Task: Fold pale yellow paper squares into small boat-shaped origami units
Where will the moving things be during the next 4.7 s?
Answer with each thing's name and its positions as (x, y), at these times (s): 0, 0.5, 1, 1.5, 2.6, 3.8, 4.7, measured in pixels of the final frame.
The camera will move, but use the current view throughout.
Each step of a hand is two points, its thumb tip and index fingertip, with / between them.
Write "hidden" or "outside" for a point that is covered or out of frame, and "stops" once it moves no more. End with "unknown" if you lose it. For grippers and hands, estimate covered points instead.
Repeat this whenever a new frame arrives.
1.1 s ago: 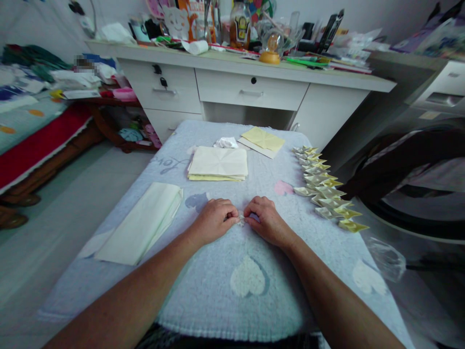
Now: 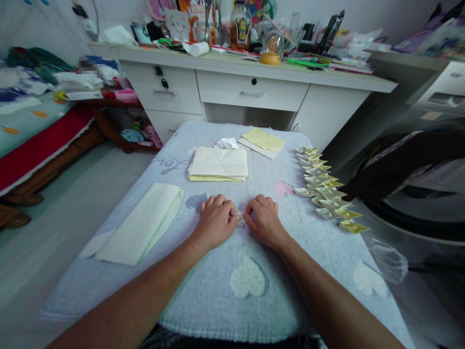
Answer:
left hand: (235, 217)/(233, 216) (237, 217)/(235, 215) (240, 217)/(240, 211) (245, 221)/(245, 206) (244, 217)/(241, 217) (242, 213)/(241, 211) (243, 214)/(243, 208)

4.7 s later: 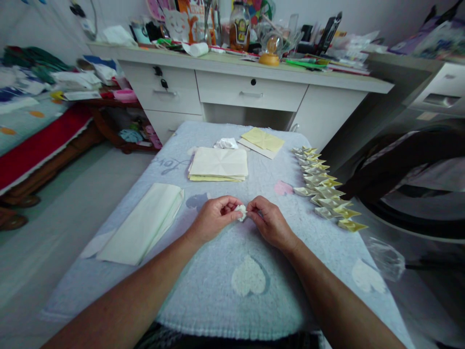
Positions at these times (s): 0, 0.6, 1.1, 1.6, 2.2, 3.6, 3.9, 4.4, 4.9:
left hand: (243, 214)/(243, 207) (242, 211)/(241, 209) (241, 209)/(241, 208) (243, 216)/(241, 212) (239, 215)/(243, 209) (240, 219)/(238, 223) stops

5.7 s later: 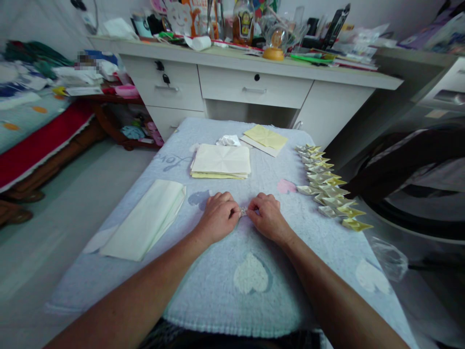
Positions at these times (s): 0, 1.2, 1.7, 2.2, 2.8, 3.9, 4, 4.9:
left hand: (239, 212)/(237, 217) (246, 214)/(245, 211) (246, 210)/(247, 208) (247, 212)/(247, 211) (249, 216)/(245, 214) (245, 205)/(241, 210) (245, 205)/(241, 210) (247, 209)/(245, 214)
right hand: (249, 210)/(249, 214) (249, 217)/(246, 213) (248, 210)/(248, 215) (247, 209)/(248, 216) (247, 210)/(251, 217) (242, 215)/(249, 222) (243, 214)/(249, 222) (241, 215)/(250, 227)

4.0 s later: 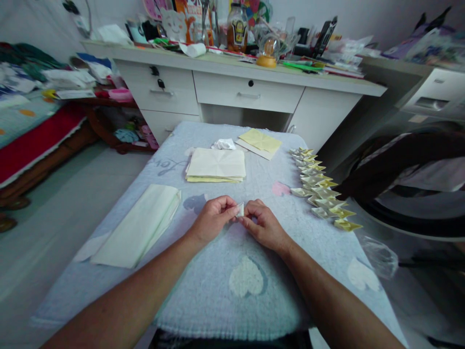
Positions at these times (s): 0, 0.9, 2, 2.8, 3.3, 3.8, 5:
left hand: (240, 209)/(236, 214) (242, 212)/(239, 217) (242, 214)/(237, 214) (240, 212)/(235, 219) (239, 215)/(241, 217) (236, 215)/(240, 215) (232, 201)/(228, 204)
right hand: (237, 217)/(244, 225) (236, 219)/(245, 230) (240, 213)/(244, 218) (240, 213)/(248, 224) (246, 213)/(244, 213) (246, 213)/(242, 216) (254, 208)/(251, 209)

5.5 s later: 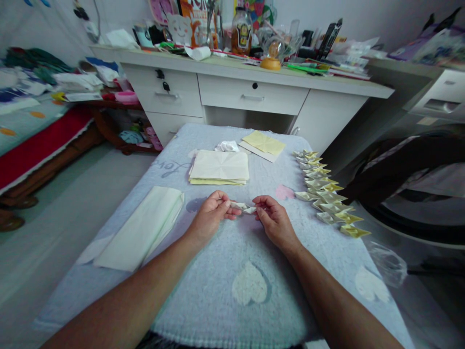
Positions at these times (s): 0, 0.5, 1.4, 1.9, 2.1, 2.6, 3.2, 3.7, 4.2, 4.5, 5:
small folded pale paper boat: (244, 207) (247, 210) (241, 215) (242, 218) (243, 217) (245, 216) (244, 211) (244, 211) (245, 212) (246, 211) (247, 208)
left hand: (234, 200)/(228, 202) (235, 203)/(232, 204) (242, 215)/(243, 216) (243, 219)/(241, 221) (241, 217)/(238, 222) (244, 217)/(240, 221) (242, 210)/(246, 209) (240, 211)/(247, 209) (241, 212)/(248, 212) (241, 214)/(249, 213) (240, 215)/(248, 208)
right hand: (257, 209)/(254, 203) (248, 214)/(246, 213) (248, 216)/(247, 222) (245, 219)/(247, 224) (246, 217)/(248, 223) (247, 216)/(249, 222) (245, 218)/(246, 220) (245, 216)/(246, 218) (247, 222)/(248, 220) (248, 221)/(248, 220) (252, 214)/(254, 212)

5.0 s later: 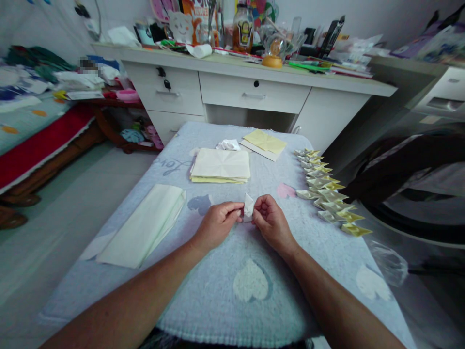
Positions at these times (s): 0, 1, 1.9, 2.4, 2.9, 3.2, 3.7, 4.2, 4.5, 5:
small folded pale paper boat: (248, 207) (246, 209) (249, 213) (248, 209) (249, 209) (247, 207) (246, 210) (246, 211) (251, 208) (302, 174)
left hand: (242, 213)/(250, 206) (248, 213)/(248, 206) (245, 207)/(248, 204) (242, 207)/(245, 201) (242, 209)/(247, 204) (241, 207)/(244, 201) (241, 207)/(245, 209) (228, 211)/(241, 202) stops
right hand: (253, 212)/(255, 210) (251, 217)/(249, 214) (262, 214)/(250, 214) (262, 214)/(248, 209) (259, 216)/(250, 212) (255, 213)/(253, 202) (255, 210)/(256, 214) (263, 216)/(256, 210) (267, 208)/(261, 209) (317, 176)/(314, 178)

